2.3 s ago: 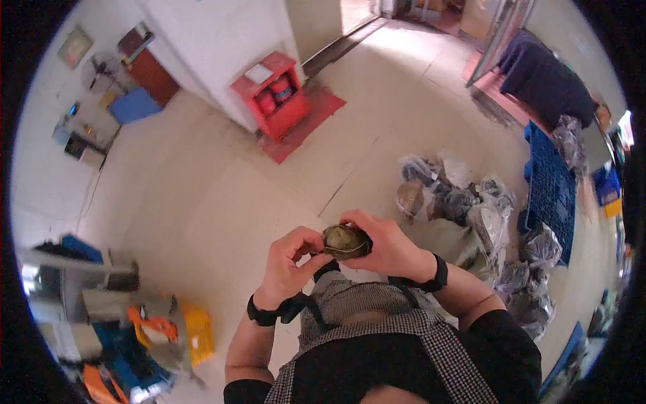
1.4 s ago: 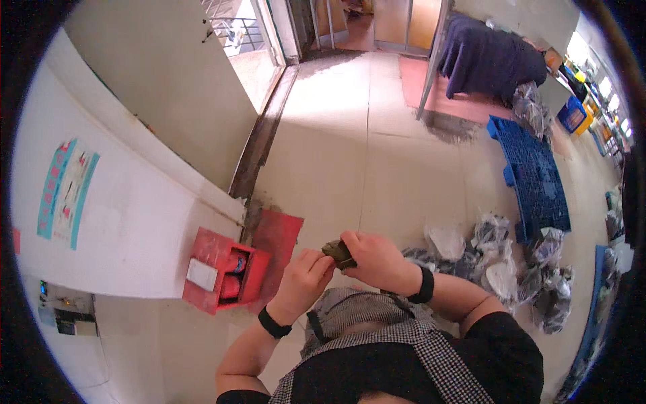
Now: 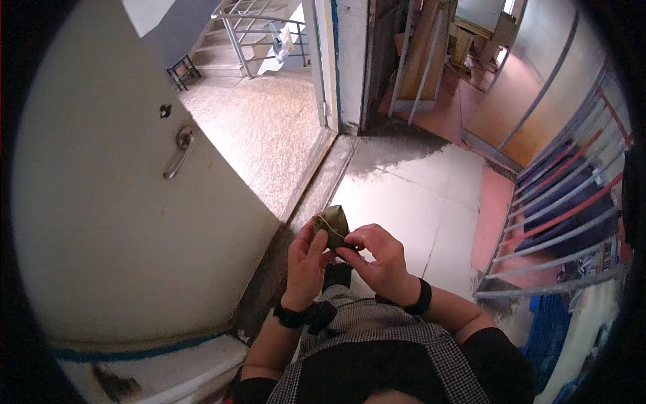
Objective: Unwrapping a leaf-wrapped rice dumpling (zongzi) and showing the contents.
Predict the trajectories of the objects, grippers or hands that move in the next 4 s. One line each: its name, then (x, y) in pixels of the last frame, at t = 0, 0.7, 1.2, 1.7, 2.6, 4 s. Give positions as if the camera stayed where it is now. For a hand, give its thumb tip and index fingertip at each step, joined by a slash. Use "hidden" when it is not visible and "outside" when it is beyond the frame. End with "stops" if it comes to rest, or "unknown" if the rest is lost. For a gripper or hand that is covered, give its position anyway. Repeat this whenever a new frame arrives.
leaf-wrapped rice dumpling (zongzi): (332, 227) (277, 71) (232, 54) (195, 54) (159, 66) (129, 71)
left hand: (320, 234)/(326, 219) (276, 72)/(270, 68) (232, 53)/(227, 53) (200, 58)/(193, 53) (160, 65)/(160, 66) (127, 71)/(131, 70)
right hand: (343, 251)/(350, 239) (284, 76)/(287, 74) (240, 55)/(242, 53) (200, 48)/(198, 48) (162, 62)/(161, 61) (132, 68)/(131, 67)

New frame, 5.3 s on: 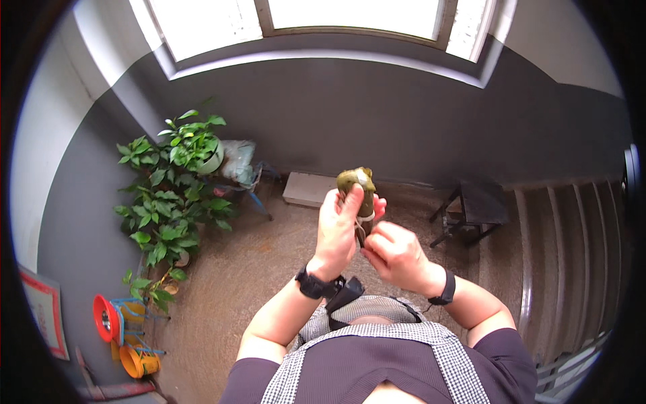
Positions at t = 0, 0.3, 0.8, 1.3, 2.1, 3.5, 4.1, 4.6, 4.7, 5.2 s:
leaf-wrapped rice dumpling (zongzi): (359, 199) (347, 194) (354, 197) (347, 198) (304, 222) (351, 209) (359, 218) (364, 236) (363, 238) (357, 235)
left hand: (355, 190)/(362, 188) (330, 172)/(355, 173) (332, 178)/(359, 177) (318, 179)/(350, 181) (272, 207)/(314, 201) (330, 216)/(334, 203) (361, 235)/(339, 205) (348, 236)/(343, 215) (341, 235)/(339, 220) (325, 220)/(335, 217)
right hand: (367, 249)/(372, 240) (370, 252)/(373, 246) (377, 256)/(382, 255) (379, 259)/(385, 258) (366, 225)/(374, 195) (341, 244)/(358, 215) (357, 246)/(371, 212) (358, 262)/(368, 245) (359, 264)/(368, 249) (363, 269)/(367, 249)

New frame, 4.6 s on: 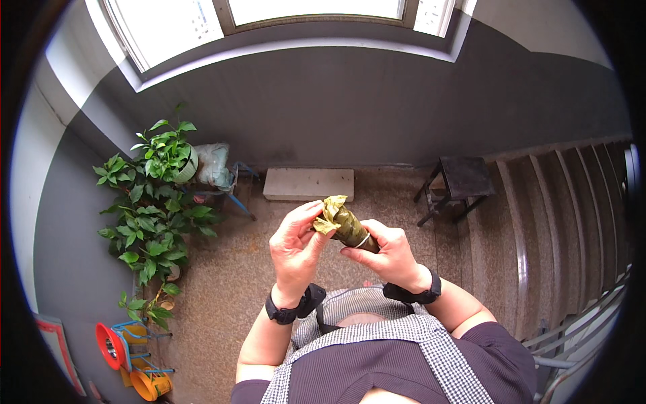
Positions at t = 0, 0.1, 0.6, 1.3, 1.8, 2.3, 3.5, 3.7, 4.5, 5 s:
leaf-wrapped rice dumpling (zongzi): (346, 225) (345, 227) (339, 225) (363, 202) (375, 201) (393, 195) (408, 226) (407, 229) (412, 227) (409, 232)
left hand: (329, 228)/(322, 206) (322, 227)/(318, 212) (303, 213)/(314, 209) (319, 206)/(335, 197) (335, 205)/(348, 197) (360, 207)/(370, 203) (378, 216)/(383, 207) (378, 218)/(381, 206) (380, 208)/(381, 211) (383, 214)/(385, 224)
right hand: (345, 253)/(352, 234) (346, 256)/(354, 238) (350, 260)/(352, 239) (401, 215)/(375, 230) (400, 215)/(387, 212) (421, 198)/(403, 218) (417, 249)/(424, 226) (417, 253)/(422, 230) (443, 237)/(420, 228) (442, 241)/(420, 229)

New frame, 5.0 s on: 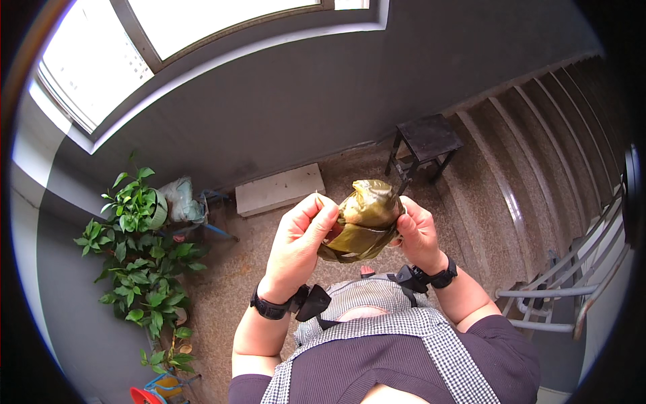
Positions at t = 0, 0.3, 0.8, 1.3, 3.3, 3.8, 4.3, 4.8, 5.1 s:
leaf-wrapped rice dumpling (zongzi): (366, 218) (383, 203) (384, 179) (396, 171) (392, 175) (398, 196) (383, 232) (364, 202) (358, 201)
left hand: (331, 209)/(338, 218) (341, 211)/(343, 216) (323, 200)/(316, 180) (345, 216)/(349, 218) (367, 236)/(364, 225) (338, 205)/(349, 184) (351, 183)/(362, 184) (341, 202)/(327, 177) (341, 191)/(335, 182)
right hand: (404, 217)/(380, 210) (413, 187)/(377, 207) (421, 175)/(394, 192) (423, 162)/(399, 179) (406, 171)/(380, 178) (423, 196)/(381, 204) (407, 245)/(376, 246) (362, 231)/(366, 213) (355, 228)/(368, 208)

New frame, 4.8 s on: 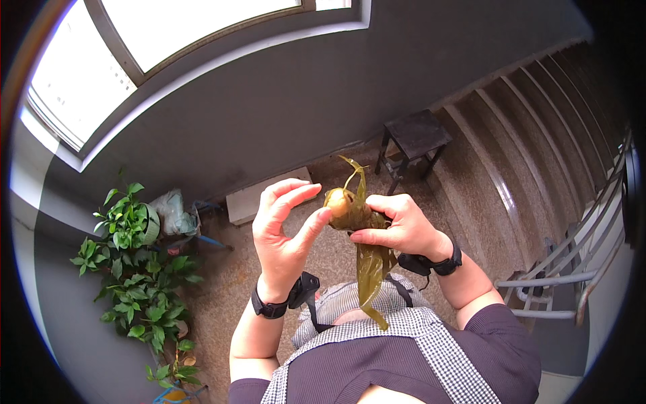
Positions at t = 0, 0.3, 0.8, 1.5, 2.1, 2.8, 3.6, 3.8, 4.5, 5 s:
leaf-wrapped rice dumpling (zongzi): (356, 212) (350, 212) (364, 190) (369, 193) (363, 200) (370, 193) (381, 193) (385, 193) (389, 227) (383, 243)
left hand: (332, 215)/(316, 190) (331, 203)/(325, 194) (345, 243)/(338, 240) (334, 225)/(322, 198) (352, 223)/(351, 212) (341, 226)/(340, 216) (319, 219)/(317, 215) (308, 218)/(308, 213) (280, 215)/(293, 203) (343, 250)/(353, 235)
right hand: (356, 242)/(358, 223) (348, 238)/(361, 217) (359, 212)/(374, 199) (392, 205)/(365, 196) (380, 218)/(373, 202) (383, 206)/(365, 193) (390, 200)/(368, 188) (402, 197)/(367, 197) (413, 252)/(358, 203) (405, 272)/(368, 217)

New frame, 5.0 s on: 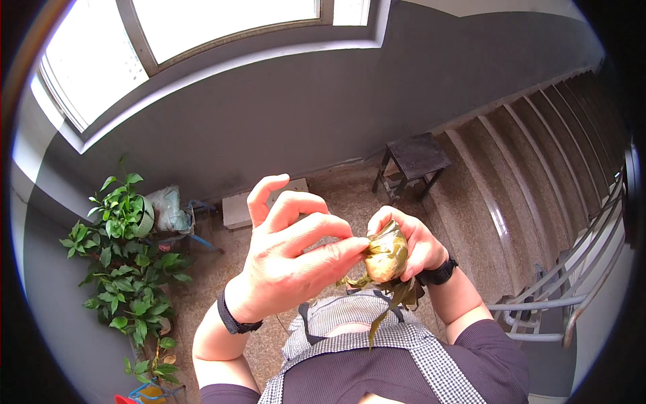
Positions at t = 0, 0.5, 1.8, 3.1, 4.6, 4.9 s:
leaf-wrapped rice dumpling (zongzi): (386, 255) (375, 254) (352, 263) (411, 218) (422, 232) (415, 236)
left hand: (348, 259)/(360, 244) (330, 251)/(339, 242) (345, 233)/(346, 231) (329, 213)/(328, 203) (327, 258)/(319, 256) (321, 240)/(316, 225)
right hand: (403, 284)/(371, 229) (396, 274)/(367, 233) (375, 281)/(338, 260) (421, 246)/(388, 211) (446, 248)/(392, 218) (440, 259)/(391, 219)

